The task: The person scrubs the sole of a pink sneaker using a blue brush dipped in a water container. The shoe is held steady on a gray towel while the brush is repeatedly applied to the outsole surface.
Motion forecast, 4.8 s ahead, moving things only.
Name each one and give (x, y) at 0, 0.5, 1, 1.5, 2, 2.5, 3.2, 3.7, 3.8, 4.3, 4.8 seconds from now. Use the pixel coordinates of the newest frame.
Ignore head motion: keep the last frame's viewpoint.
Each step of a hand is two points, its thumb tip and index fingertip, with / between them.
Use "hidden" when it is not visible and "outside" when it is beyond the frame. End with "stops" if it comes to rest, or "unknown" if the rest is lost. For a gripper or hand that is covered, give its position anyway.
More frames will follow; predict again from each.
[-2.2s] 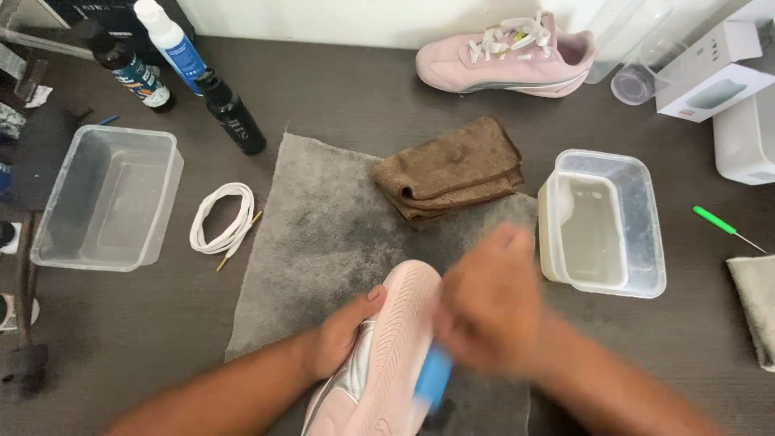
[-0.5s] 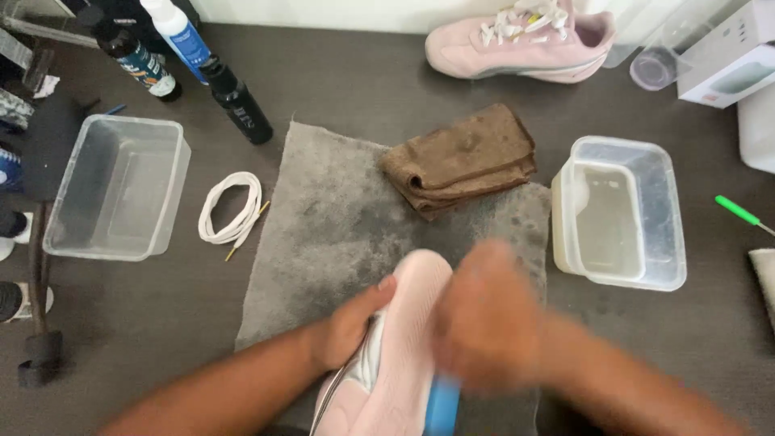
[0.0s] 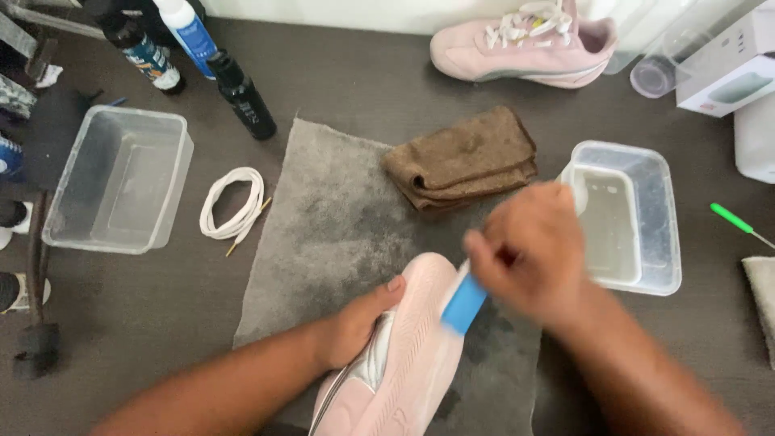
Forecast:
pink sneaker without laces: (400, 356) (380, 358) (395, 357) (399, 355) (385, 359) (398, 352) (395, 355) (403, 355) (393, 354) (381, 362) (406, 358)
blue scrub brush: (465, 303) (414, 423) (437, 379) (461, 305) (418, 412) (439, 357) (435, 404) (465, 283) (430, 365) (416, 414) (450, 293)
left hand: (399, 281)/(446, 307) (404, 284)/(438, 318) (401, 286)/(444, 316) (400, 285)/(446, 314) (404, 287)/(441, 327) (404, 283)/(440, 324) (409, 286)/(444, 320) (407, 284)/(448, 309) (408, 286)/(441, 319) (410, 282)/(440, 319) (417, 281)/(462, 306)
right hand: (465, 247)/(486, 259) (428, 341)/(449, 357) (425, 309)/(456, 327) (461, 251)/(483, 256) (422, 327)/(451, 333) (428, 291)/(456, 307) (413, 338)/(441, 337) (454, 235)/(483, 252) (428, 296)/(455, 302) (397, 337)/(432, 339) (447, 250)/(460, 255)

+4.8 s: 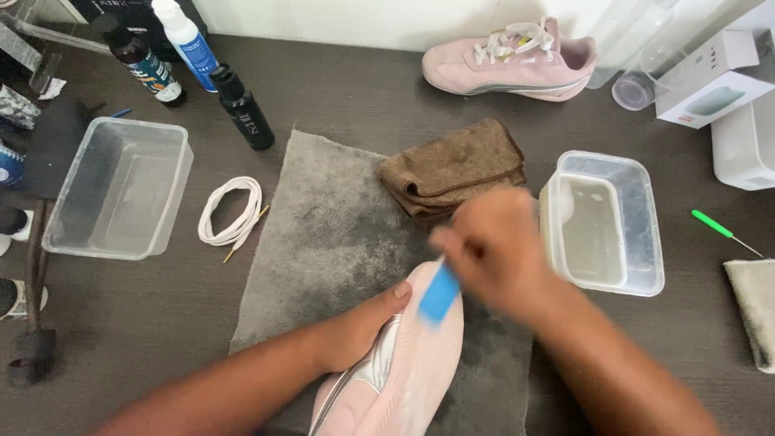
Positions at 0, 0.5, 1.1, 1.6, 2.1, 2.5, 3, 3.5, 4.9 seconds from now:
pink sneaker without laces: (400, 358) (395, 360) (399, 354) (402, 354) (378, 373) (369, 378) (386, 366) (398, 350) (391, 348)
blue scrub brush: (441, 293) (424, 326) (426, 324) (434, 297) (395, 391) (393, 408) (414, 366) (445, 280) (428, 361)
left hand: (409, 283)/(454, 307) (409, 285)/(450, 314) (405, 280)/(445, 296) (411, 283)/(452, 307) (397, 322)/(438, 298) (402, 315)/(439, 289) (403, 282)/(438, 311) (405, 280)/(444, 309) (398, 279)/(443, 301)
right hand: (437, 252)/(450, 256) (414, 263)/(455, 284) (440, 262)/(453, 283) (435, 237)/(465, 262) (391, 305)/(418, 302) (405, 313)/(422, 328) (412, 300)/(438, 325) (437, 235)/(457, 248) (429, 295)/(438, 316)

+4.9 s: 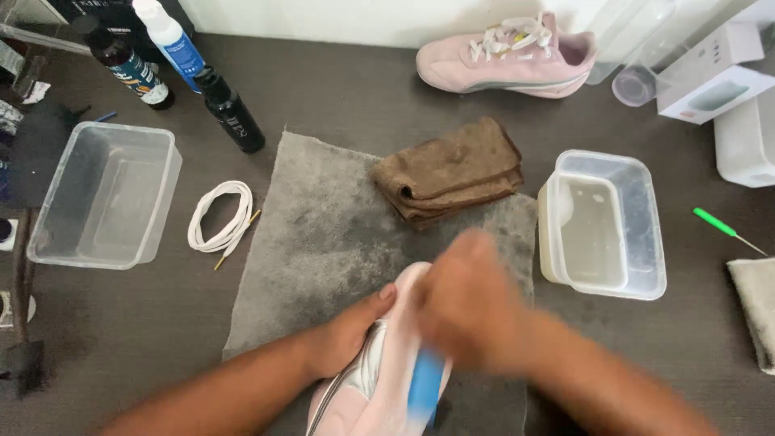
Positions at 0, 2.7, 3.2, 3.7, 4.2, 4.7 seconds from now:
blue scrub brush: (425, 381) (471, 321) (433, 410) (438, 308) (459, 308) (431, 349)
left hand: (395, 290)/(441, 312) (383, 286)/(434, 309) (401, 297)/(432, 317) (388, 292)/(421, 318) (387, 287)/(439, 312) (394, 287)/(441, 314)
right hand: (425, 313)/(435, 333) (461, 281)/(477, 289) (439, 340)/(452, 343) (410, 363)/(426, 370) (461, 259)/(477, 283) (427, 284)/(454, 302)

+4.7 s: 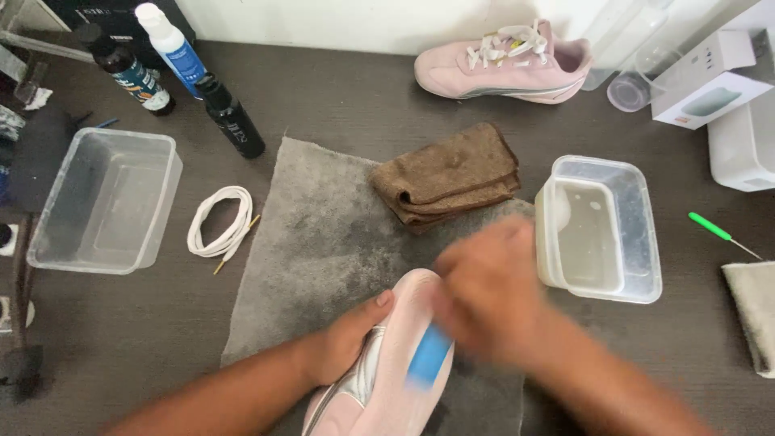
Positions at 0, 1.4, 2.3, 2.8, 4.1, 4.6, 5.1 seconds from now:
pink sneaker without laces: (386, 363) (394, 366) (378, 381) (368, 396) (391, 370) (352, 385) (384, 367)
blue scrub brush: (429, 355) (436, 292) (399, 385) (399, 418) (423, 315) outside (416, 347)
left hand: (392, 293)/(439, 320) (401, 296)/(442, 311) (401, 300)/(435, 321) (402, 339)/(434, 335) (401, 300)/(439, 313) (395, 290)/(422, 329) (393, 287)/(438, 305)
right hand: (424, 290)/(452, 308) (433, 251)/(460, 271) (389, 304)/(414, 299) (372, 337)/(403, 334) (429, 262)/(444, 282) (384, 364)/(413, 380) (423, 286)/(443, 306)

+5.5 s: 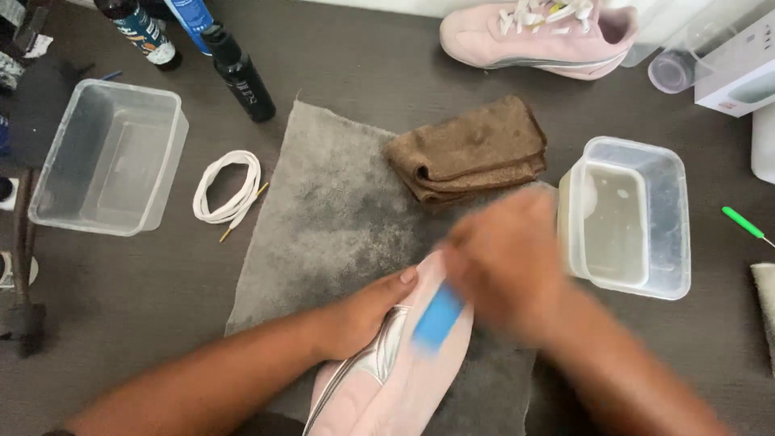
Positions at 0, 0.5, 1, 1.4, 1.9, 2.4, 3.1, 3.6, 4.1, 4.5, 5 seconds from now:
pink sneaker without laces: (401, 351) (406, 351) (366, 367) (377, 374) (395, 363) (411, 348) (406, 348) (409, 347) (368, 379) (366, 377) (397, 363)
blue scrub brush: (438, 317) (444, 299) (428, 298) (400, 397) (424, 380) (466, 269) (435, 319) (462, 287) (396, 402) (404, 410) (418, 358)
left hand: (414, 269)/(459, 296) (420, 274)/(461, 294) (413, 294)/(450, 301) (408, 346)/(447, 298) (406, 318)/(451, 275) (416, 272)/(459, 291) (409, 272)/(440, 322) (414, 275)/(457, 305) (419, 287)/(457, 292) (406, 343)/(440, 304) (427, 305)/(463, 307)
right hand: (450, 258)/(473, 284) (451, 247)/(475, 270) (424, 348)/(434, 370) (423, 313)/(434, 355) (431, 296)/(441, 324) (466, 200)/(502, 224) (435, 245)/(468, 267) (460, 218)/(484, 224) (429, 254)/(449, 253) (381, 370)/(410, 370) (415, 287)/(435, 303)

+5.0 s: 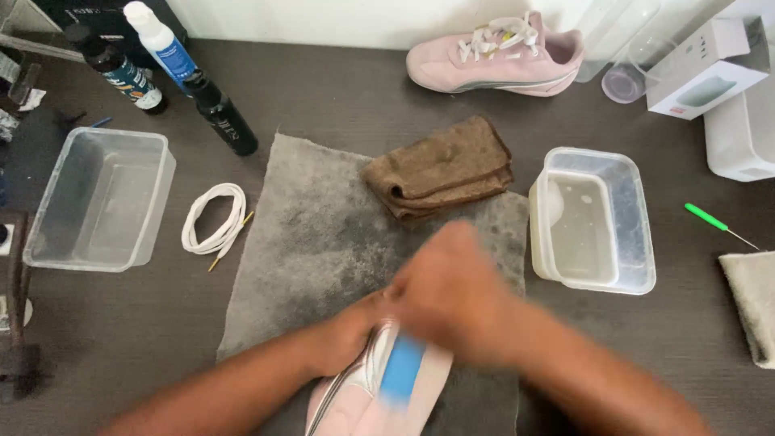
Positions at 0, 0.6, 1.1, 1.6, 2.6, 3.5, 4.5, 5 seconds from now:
pink sneaker without laces: (380, 373) (372, 370) (361, 378) (384, 352) (355, 371) (385, 357) (358, 356) (380, 352)
blue scrub brush: (402, 368) (394, 373) (390, 414) (422, 313) (414, 306) (417, 320) (415, 305) (408, 370)
left hand: (406, 315)/(441, 315) (389, 323)/(421, 329) (389, 295)/(425, 310) (388, 286)/(429, 318) (389, 286)/(408, 326) (385, 281)/(429, 318) (381, 287)/(394, 323) (380, 281)/(425, 311)
right hand: (396, 299)/(417, 314) (391, 298)/(398, 306) (356, 379)/(399, 370) (418, 242)/(451, 267) (344, 383)/(387, 385) (423, 243)/(448, 267) (346, 383)/(371, 380) (425, 292)/(440, 317)

